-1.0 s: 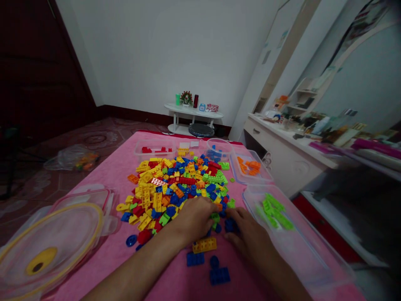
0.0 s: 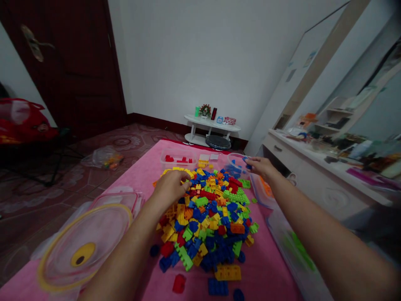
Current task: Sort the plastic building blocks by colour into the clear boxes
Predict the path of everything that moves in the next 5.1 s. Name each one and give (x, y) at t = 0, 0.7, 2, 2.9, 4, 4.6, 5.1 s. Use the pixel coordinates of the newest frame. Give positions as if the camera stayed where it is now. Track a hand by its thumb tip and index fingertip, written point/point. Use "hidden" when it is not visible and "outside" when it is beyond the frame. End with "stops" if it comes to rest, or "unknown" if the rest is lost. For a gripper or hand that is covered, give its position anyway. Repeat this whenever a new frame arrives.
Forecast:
bunch of red building blocks: (234, 184) (234, 184) (239, 179) (227, 188) (179, 149) (186, 159) (186, 159)
left hand: (190, 184)/(191, 181) (188, 181)/(187, 178) (188, 183)/(189, 181) (216, 186)/(211, 173) (179, 142)/(179, 141) (206, 184)/(209, 181) (208, 198)/(213, 195)
right hand: (244, 158)/(246, 159) outside (237, 186)/(236, 181) (225, 189)/(222, 180) (247, 174)/(243, 174) (234, 195)/(231, 187) (232, 200)/(230, 191)

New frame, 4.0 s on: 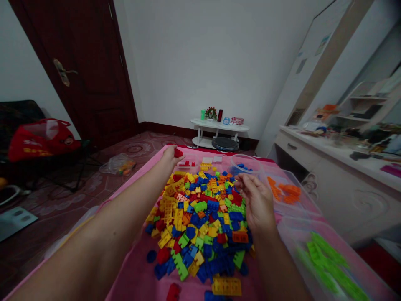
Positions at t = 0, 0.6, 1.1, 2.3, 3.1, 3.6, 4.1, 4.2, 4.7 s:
bunch of red building blocks: (179, 153) (184, 162) (184, 162) (184, 162) hidden hidden hidden hidden hidden
bunch of red building blocks: (237, 199) (237, 197) (237, 200) (211, 187) (188, 169) (177, 160) stops
left hand: (178, 146)/(178, 145) (204, 188)/(208, 185) (207, 203)/(214, 199) (205, 177)/(213, 179) (187, 154)/(184, 149) (215, 202)/(224, 194) (169, 191)/(178, 181) (170, 194)/(178, 182) (173, 190)/(176, 184)
right hand: (244, 177)/(241, 177) (237, 200)/(234, 191) (234, 205)/(233, 195) (212, 196)/(210, 180) (243, 179)/(238, 177) (223, 201)/(217, 183) (219, 201)/(213, 194) (219, 201)/(214, 194) (215, 204)/(210, 194)

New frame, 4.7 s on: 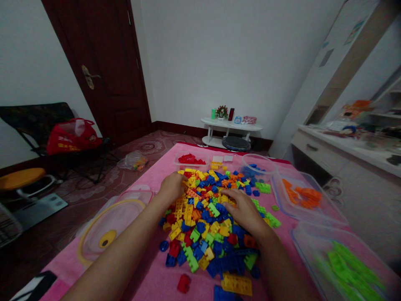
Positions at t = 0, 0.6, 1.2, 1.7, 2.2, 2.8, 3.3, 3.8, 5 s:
bunch of yellow building blocks: hidden (230, 206) (228, 191) (233, 166) (216, 164) stops
left hand: (184, 187)/(186, 180) (194, 178)/(193, 174) (222, 180)/(220, 181) (198, 174)/(200, 176) (197, 179)/(201, 178) (203, 190)/(205, 182) (200, 189)/(205, 184) (201, 187)/(206, 183) (208, 188)/(210, 185)
right hand: (226, 202)/(221, 192) (230, 209)/(231, 206) (221, 192)/(221, 185) (230, 161)/(233, 166) (218, 164)/(219, 163) (218, 183)/(215, 179) (216, 184)/(213, 184) unknown

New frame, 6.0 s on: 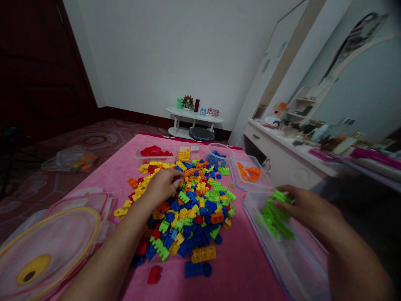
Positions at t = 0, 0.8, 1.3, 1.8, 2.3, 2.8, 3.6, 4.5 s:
bunch of green building blocks: (278, 202) (272, 212) (272, 212) hidden hidden hidden hidden hidden
bunch of green building blocks: (217, 194) (218, 183) (220, 173) (278, 192) hidden hidden hidden hidden
bunch of green building blocks: hidden hidden hidden (231, 197) (230, 198) (228, 190) (201, 194) hidden
left hand: (182, 180)/(185, 177) (186, 185)/(189, 183) (184, 183)/(188, 180) (183, 181)/(186, 178) (185, 196)/(189, 188) (191, 194)/(194, 186) (197, 183)/(198, 174) (180, 170)/(180, 163)
right hand: (274, 202)/(278, 192) (219, 189)/(218, 179) (225, 169)/(215, 175) (272, 191)/(278, 193) (233, 200)/(226, 194) (228, 193)/(225, 186) (203, 186)/(199, 179) (284, 217)/(287, 209)

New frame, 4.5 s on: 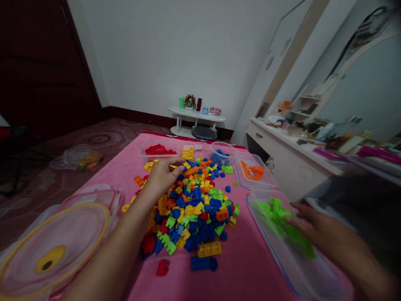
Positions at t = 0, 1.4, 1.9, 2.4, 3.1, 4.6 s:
bunch of orange building blocks: hidden (207, 185) (210, 175) (202, 179) (194, 190) hidden
left hand: (185, 168)/(185, 161) (166, 184)/(169, 181) (180, 184)/(183, 183) (183, 186)/(185, 186) (177, 186)/(183, 186) (183, 176)/(186, 171)
right hand: (289, 214)/(292, 207) (206, 191)/(205, 186) (214, 170)/(213, 168) (194, 184)/(194, 182) (193, 193)/(191, 193) unknown

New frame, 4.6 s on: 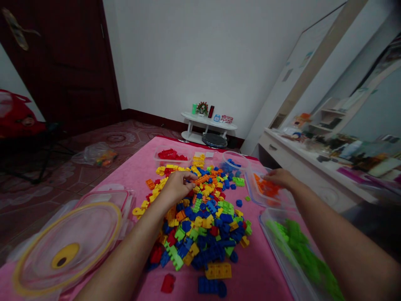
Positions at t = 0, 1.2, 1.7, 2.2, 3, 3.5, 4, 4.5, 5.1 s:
bunch of orange building blocks: (202, 180) (194, 182) (209, 187) (235, 186) (267, 184) hidden hidden hidden hidden
bunch of orange building blocks: hidden hidden hidden hidden hidden (221, 175) (232, 184) (214, 185) (245, 169)
left hand: (195, 185)/(198, 180) (188, 188)/(186, 185) (210, 192)/(212, 194) (201, 181)/(202, 179) (180, 179)/(183, 177) (188, 194)/(191, 193) (188, 195)/(193, 193) (214, 191)/(211, 182) (205, 182)/(202, 186)

